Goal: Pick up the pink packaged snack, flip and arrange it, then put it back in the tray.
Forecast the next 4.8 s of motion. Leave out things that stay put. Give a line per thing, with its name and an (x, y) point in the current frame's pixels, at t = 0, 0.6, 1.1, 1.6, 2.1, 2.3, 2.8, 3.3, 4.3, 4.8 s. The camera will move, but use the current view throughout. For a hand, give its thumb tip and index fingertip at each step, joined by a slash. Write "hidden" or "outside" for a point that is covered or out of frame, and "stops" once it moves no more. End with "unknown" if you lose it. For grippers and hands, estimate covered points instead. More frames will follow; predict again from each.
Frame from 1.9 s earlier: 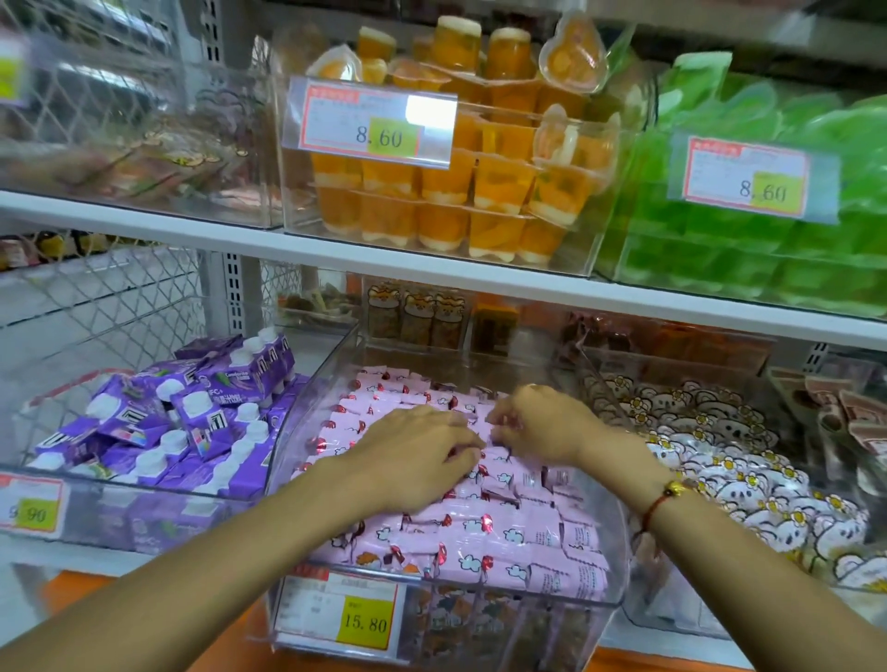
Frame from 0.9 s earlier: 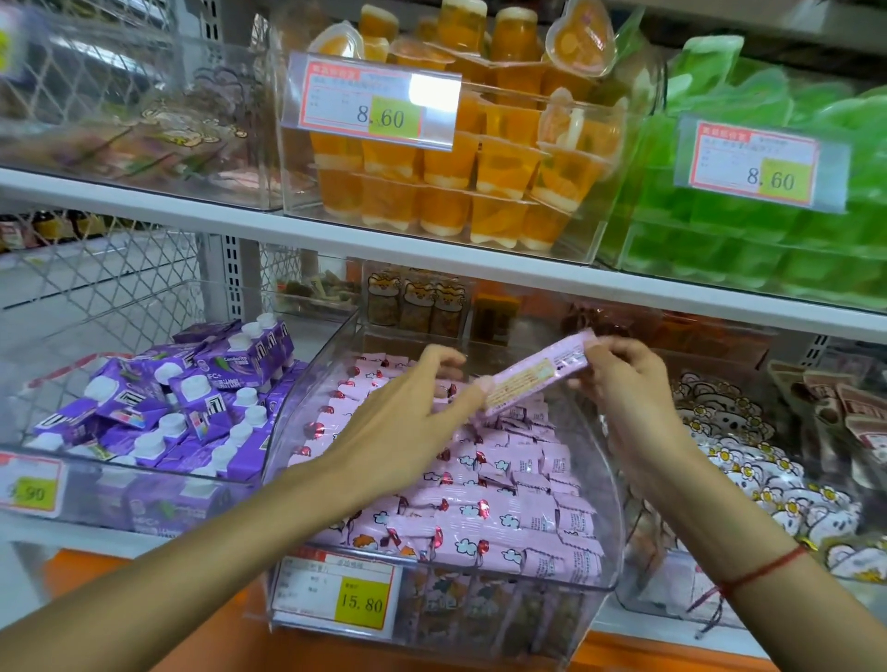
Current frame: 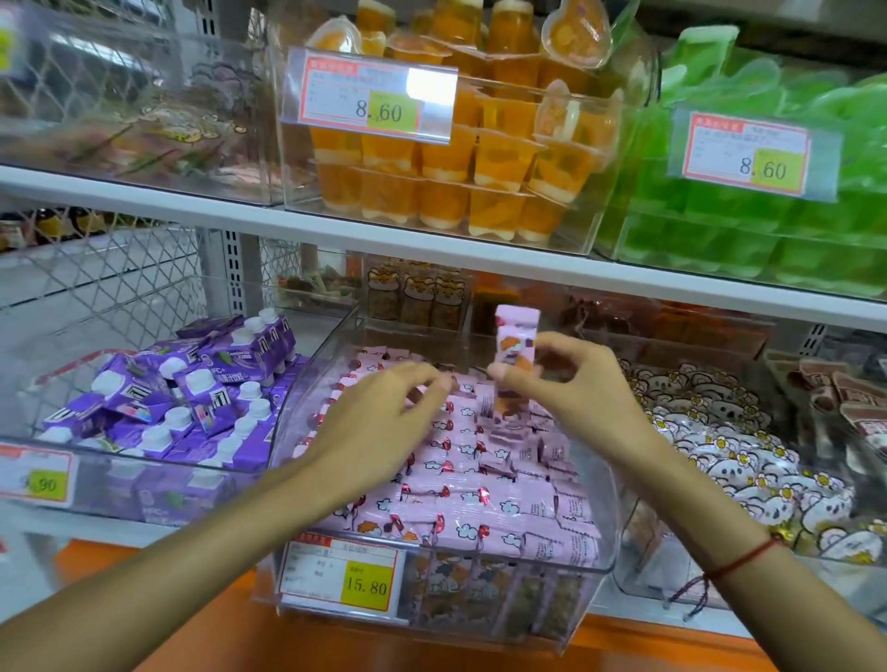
pink snack packet: (514, 359) (506, 369) (495, 417) hidden hidden hidden hidden hidden hidden hidden
pink snack packet: hidden hidden hidden hidden (488, 395) (492, 373) (514, 359) (488, 352) (491, 358) (489, 403)
left hand: (448, 372)/(461, 378) (448, 430)/(460, 403) (450, 425)/(463, 396) (478, 414)/(492, 401) (468, 414)/(485, 404) (465, 413)/(480, 405) (492, 363)/(484, 365) (462, 312)/(479, 360) (458, 408)/(469, 401) (452, 408)/(463, 393)
right hand: (489, 368)/(496, 361) (489, 368)/(511, 338) (515, 408)/(481, 418) (494, 390)/(481, 386) (483, 383)/(486, 385) (499, 334)/(496, 337) (553, 333)/(532, 335) (488, 372)/(486, 326) (496, 361)/(497, 324) (508, 396)/(481, 394)

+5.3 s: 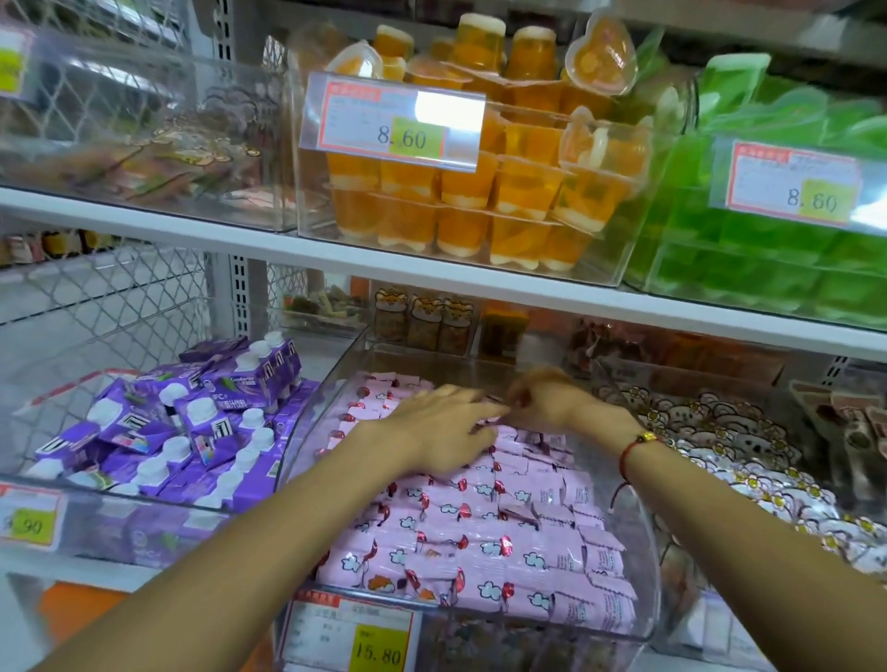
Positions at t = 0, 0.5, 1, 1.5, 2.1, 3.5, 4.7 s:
pink snack packet: hidden (507, 398) (528, 383) (520, 381) (536, 365) hidden hidden
left hand: (498, 425)/(513, 401) (493, 439)/(504, 416) (530, 412)/(514, 390) (499, 343)/(513, 407) (475, 428)/(486, 416) (475, 430)/(482, 414) (511, 378)/(493, 340)
right hand: (498, 410)/(504, 414) (522, 370)/(514, 373) (570, 359)/(550, 363) (521, 396)/(523, 366) (527, 370)/(557, 340) (494, 386)/(495, 379) (537, 344)/(518, 347)

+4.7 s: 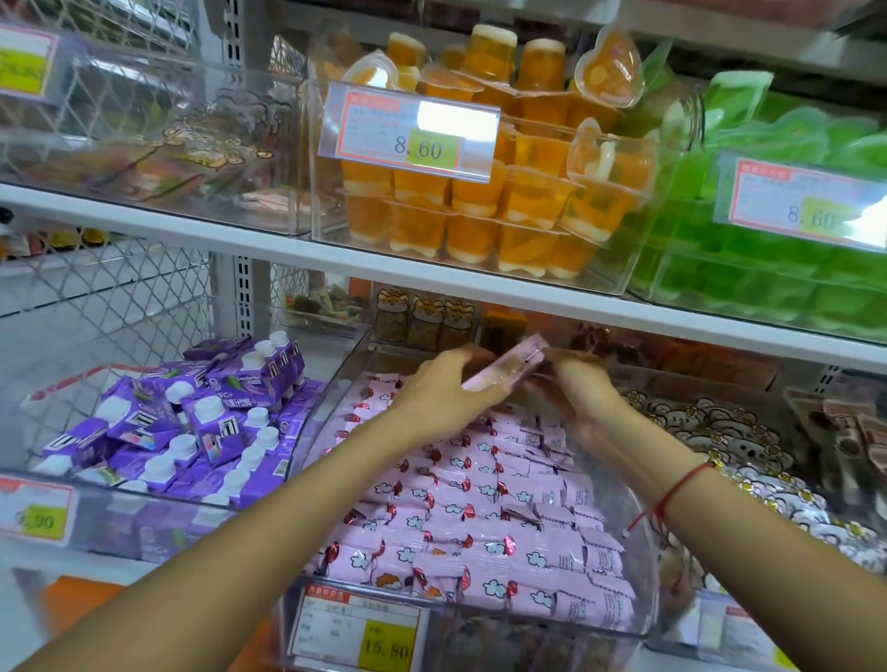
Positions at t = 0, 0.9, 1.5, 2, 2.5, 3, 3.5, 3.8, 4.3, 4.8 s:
pink snack packet: (507, 367) (518, 357) (485, 375) hidden hidden hidden hidden hidden hidden hidden
pink snack packet: hidden hidden hidden hidden hidden (569, 595) (567, 592) (571, 597) (656, 484) (569, 476)
left hand: (514, 382)/(496, 345) (452, 420)/(450, 405) (452, 422)/(450, 410) (452, 422)/(450, 411) (484, 442)/(492, 406) (477, 492)/(500, 463) (527, 577)/(538, 529) (545, 575)/(535, 536) (568, 559)/(556, 495) (548, 458)/(549, 500)
right hand: (538, 350)/(520, 351) (506, 366)/(520, 355) (474, 364)/(481, 386) (476, 393)/(476, 402) (558, 474)/(544, 441) (615, 530)/(635, 542) (554, 610)/(546, 564) (559, 570)/(564, 582) (750, 436)/(729, 448) (596, 518)/(598, 419)

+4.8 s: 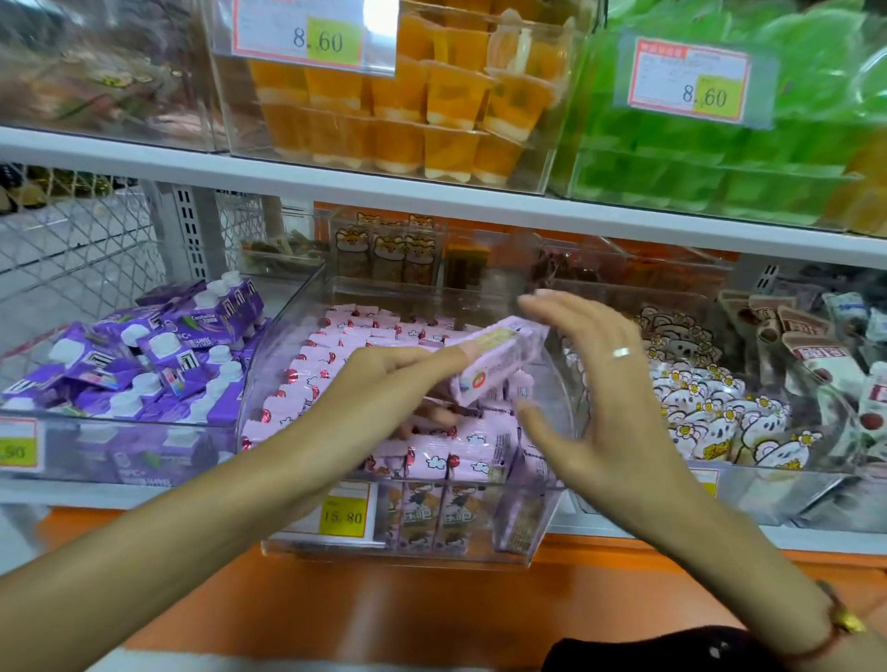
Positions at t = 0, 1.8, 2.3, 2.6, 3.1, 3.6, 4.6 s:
pink snack packet: (493, 359) (506, 469) stops
pink snack packet: hidden hidden (497, 428) (508, 411) (533, 372) (471, 384) (520, 386)
left hand: (471, 344)/(478, 382) (476, 443)/(483, 424) unknown
right hand: (519, 394)/(516, 306) (491, 412)/(485, 403) (490, 413)/(497, 418) (505, 371)/(508, 377) (595, 327)/(585, 328) (487, 407)/(469, 337) (499, 388)/(534, 336)

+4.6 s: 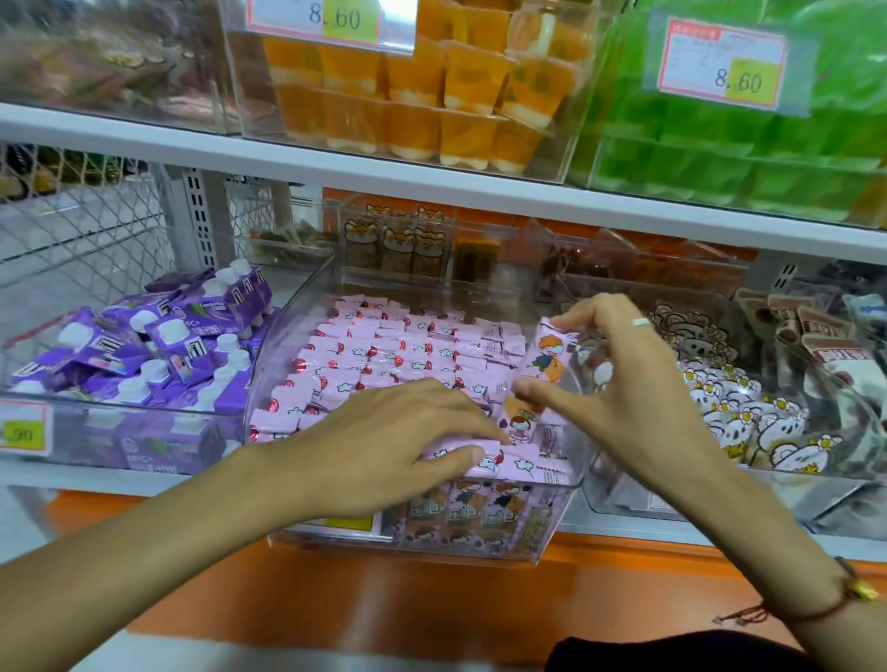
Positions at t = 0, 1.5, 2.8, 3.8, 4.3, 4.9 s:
pink snack packet: (535, 381) (519, 442) hidden hidden hidden hidden
pink snack packet: hidden (505, 399) (502, 345) (526, 358) (508, 415) hidden
left hand: (488, 447)/(513, 430) (488, 421)/(509, 410) (483, 315)/(513, 378) (490, 425)/(507, 409) (486, 409)/(502, 404) (484, 404)/(505, 391)
right hand: (512, 383)/(550, 330) (499, 371)/(505, 376) (514, 366)/(493, 311) (520, 365)/(535, 316) (503, 389)/(485, 388) (490, 376)/(496, 366)

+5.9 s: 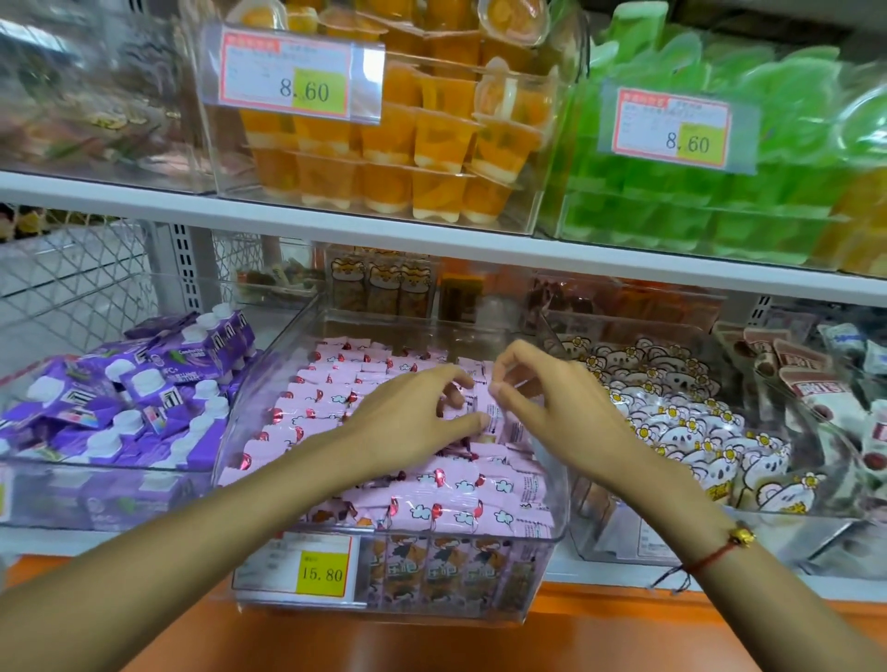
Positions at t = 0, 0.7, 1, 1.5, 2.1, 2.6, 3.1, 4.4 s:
pink snack packet: (486, 410) (456, 351) (479, 360) (493, 349) (496, 408) (485, 439) hidden hidden
left hand: (497, 414)/(477, 385) (420, 316)/(427, 328) (432, 330)/(452, 348) (444, 343)/(454, 374) (455, 440)/(463, 430) (461, 420)/(479, 407) (495, 431)/(516, 425) (454, 423)/(475, 411)
right hand: (488, 385)/(492, 385) (516, 401)/(508, 315) (485, 381)/(479, 343) (518, 343)/(513, 324) (499, 406)/(500, 379) (516, 402)/(503, 372) (537, 403)/(534, 394) (546, 291)/(534, 302)

